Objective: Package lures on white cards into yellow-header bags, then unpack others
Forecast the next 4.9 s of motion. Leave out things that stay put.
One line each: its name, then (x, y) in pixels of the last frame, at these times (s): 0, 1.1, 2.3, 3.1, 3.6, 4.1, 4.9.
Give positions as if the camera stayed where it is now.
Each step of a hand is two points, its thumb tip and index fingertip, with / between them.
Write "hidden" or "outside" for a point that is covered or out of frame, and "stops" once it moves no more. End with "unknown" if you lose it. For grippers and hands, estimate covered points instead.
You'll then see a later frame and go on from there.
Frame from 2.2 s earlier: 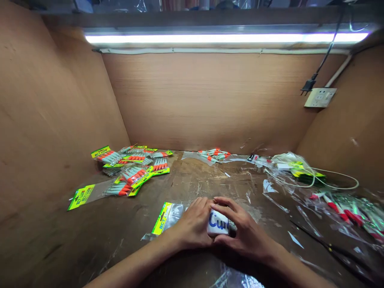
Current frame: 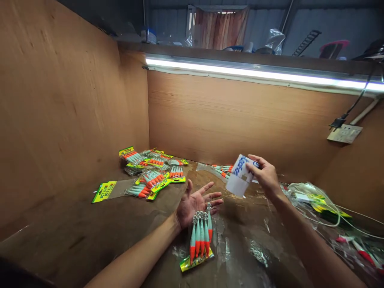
white folded card with blue lettering: (241, 176) (253, 186) stops
clear bag with yellow header: (199, 238) (226, 230) (236, 219) (230, 214) (234, 212) (233, 211) (237, 219)
pale green lure with orange tip: (210, 226) (228, 238) (230, 239) (255, 236) (260, 235) stops
pale green lure with orange tip: (202, 235) (219, 230) (226, 231) (242, 228) (249, 227) (249, 223) (250, 221)
pale green lure with orange tip: (197, 238) (217, 226) (222, 227) (223, 227) (224, 227) (224, 226) (224, 221)
pale green lure with orange tip: (193, 241) (214, 221) (220, 223) hidden hidden hidden hidden
pale green lure with orange tip: (206, 236) (221, 236) (229, 234) (246, 234) (252, 233) (269, 221) hidden
left hand: (191, 181)/(214, 183) (219, 236)/(222, 212) (226, 232)/(228, 221) (228, 249)/(233, 220) (227, 245)/(234, 222) (228, 242)/(234, 219) (227, 236)/(234, 218)
right hand: (247, 163)/(249, 155) (244, 221)/(250, 230) (245, 239)/(241, 236) (270, 231)/(264, 229) (266, 227)/(264, 226) (267, 222)/(266, 216) outside

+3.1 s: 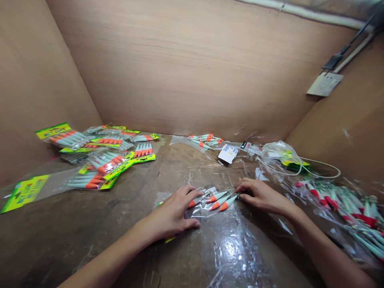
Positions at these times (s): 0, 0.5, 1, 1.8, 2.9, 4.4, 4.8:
white folded card with blue lettering: (228, 154) (228, 154) (228, 154) (228, 154) (228, 154) hidden (183, 193)
clear bag with yellow header: (186, 210) (195, 202) (192, 204) (199, 210) (185, 220) (171, 199) (171, 199)
pale green lure with orange tip: (228, 203) (233, 201) (234, 200) (234, 200) (227, 199) (264, 176) (256, 194)
pale green lure with orange tip: (216, 198) (223, 195) (222, 193) (224, 191) (218, 195) hidden hidden
pale green lure with orange tip: (197, 202) (198, 200) (198, 200) (198, 196) (197, 200) (221, 188) (221, 188)
pale green lure with orange tip: hidden hidden hidden hidden (192, 198) (214, 183) (214, 183)
pale green lure with orange tip: (220, 202) (225, 200) (242, 188) hidden hidden hidden hidden
left hand: (200, 226)/(205, 195) (199, 221)/(206, 196) (199, 219)/(207, 193) (200, 212)/(207, 192) (195, 209)/(195, 189) unknown
right hand: (242, 196)/(237, 195) (239, 193)/(237, 192) (240, 189)/(239, 184) outside (233, 201)/(214, 187) (266, 176)/(263, 178) (261, 191)/(260, 192)

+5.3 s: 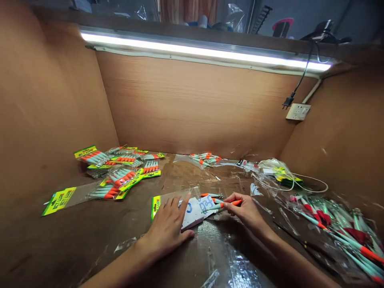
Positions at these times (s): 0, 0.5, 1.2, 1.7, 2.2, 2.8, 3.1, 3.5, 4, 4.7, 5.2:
white folded card with blue lettering: (197, 211) (197, 210) (196, 218) (203, 222) (202, 220) (198, 218) (202, 219) (198, 215) (197, 213) (195, 213) (194, 215)
pale green lure with orange tip: (229, 204) (223, 219) (210, 231) stops
pale green lure with orange tip: (216, 207) (209, 220) stops
pale green lure with orange tip: (216, 200) (216, 200) (216, 200) (216, 202) (233, 192) (213, 222) (209, 215) stops
pale green lure with orange tip: (210, 195) (210, 195) (210, 195) (210, 195) (210, 195) (210, 195) (209, 195) (219, 193) (209, 203) (208, 210) (208, 210)
pale green lure with orange tip: hidden hidden hidden hidden hidden hidden hidden hidden hidden (200, 162) (212, 168)
left hand: (193, 233)/(191, 196) (187, 225)/(195, 192) (189, 232)/(198, 195) (189, 237)/(200, 200) (189, 235)/(199, 198) (189, 233)/(200, 197) (188, 234)/(199, 199) (188, 233)/(195, 195) (188, 229)/(194, 192) (185, 232)/(194, 194) (185, 233)/(194, 195)
right hand: (223, 204)/(225, 206) (224, 209)/(224, 209) (213, 217)/(208, 217) (219, 201)/(216, 200) (234, 192)/(232, 187) (214, 211)/(208, 209) (212, 197)/(207, 190) (224, 192)/(221, 189) (213, 203)/(211, 201) (199, 162)/(201, 160) (216, 166)/(215, 162)

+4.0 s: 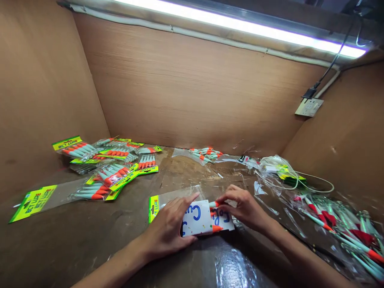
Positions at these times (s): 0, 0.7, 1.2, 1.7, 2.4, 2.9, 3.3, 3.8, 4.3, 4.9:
white folded card with blue lettering: (203, 218) (200, 219) (200, 222) (206, 218) (203, 226) (207, 225) (206, 226) (214, 241) (218, 216) (227, 209)
clear bag with yellow header: (170, 200) (170, 200) (170, 200) (170, 200) (170, 200) (170, 200) (170, 200) (181, 200) (183, 211) (180, 209)
pale green lure with orange tip: (215, 205) (213, 213) (213, 213) (213, 213) (213, 213) (213, 213) (213, 213) hidden hidden hidden
pale green lure with orange tip: hidden (201, 157) (218, 166) (233, 197) (223, 205) (216, 211) (215, 214) hidden hidden hidden
left hand: (192, 236)/(199, 194) (188, 240)/(199, 197) (189, 241)/(199, 199) (190, 235)/(200, 196) (196, 245)/(206, 214) (195, 247)/(208, 217) (194, 247)/(207, 218) (178, 202)/(172, 189) (176, 206)/(168, 199) (176, 205)/(174, 201)
right hand: (220, 207)/(217, 204) (200, 157)/(202, 155) (224, 164)/(221, 159) (240, 198)/(237, 194) (217, 246)/(211, 205) (220, 214)/(216, 213) (219, 214)/(214, 214) (227, 254)/(205, 223) (222, 259)/(204, 225) (235, 225)/(230, 198)

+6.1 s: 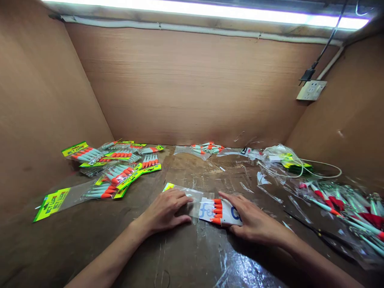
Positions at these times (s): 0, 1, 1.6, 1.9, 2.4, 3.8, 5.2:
white folded card with blue lettering: (220, 212) (217, 212) (213, 213) (212, 212) (212, 215) (213, 209) (181, 152)
clear bag with yellow header: (185, 198) (179, 198) (176, 198) (176, 197) (178, 201) (183, 200) (189, 178)
left hand: (190, 215)/(194, 204) (202, 214)/(198, 211) (195, 204)/(195, 205) (191, 197)/(193, 203) (207, 224)/(210, 206) (201, 233)/(199, 198) (189, 155)/(188, 145)
right hand: (237, 227)/(221, 193) (223, 229)/(215, 191) (218, 230)/(213, 192) (218, 229)/(213, 192) (217, 228)/(208, 200) (217, 224)/(213, 199) (233, 201)/(242, 172)

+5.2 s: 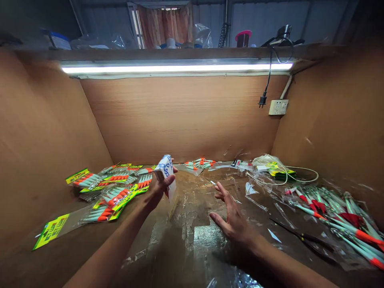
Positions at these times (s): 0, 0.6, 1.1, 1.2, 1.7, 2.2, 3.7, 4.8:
white folded card with blue lettering: (166, 172) (123, 165) (146, 167) (146, 177) (137, 173) (165, 196) hidden hidden
clear bag with yellow header: (172, 194) (147, 178) (147, 180) (151, 191) (154, 183) (173, 223) (183, 213) (180, 214)
left hand: (171, 174)/(173, 165) (140, 167)/(141, 159) (157, 177)/(153, 167) (157, 177)/(156, 167) (150, 182)/(151, 164) (160, 199)/(174, 182) (180, 202)/(179, 204) (182, 202)/(180, 202)
right hand: (214, 213)/(220, 185) (214, 214)/(215, 188) (214, 220)/(213, 192) (214, 219)/(213, 192) (214, 220)/(212, 193) (192, 199)/(190, 179) (189, 179)/(189, 178) (182, 190)/(181, 192)

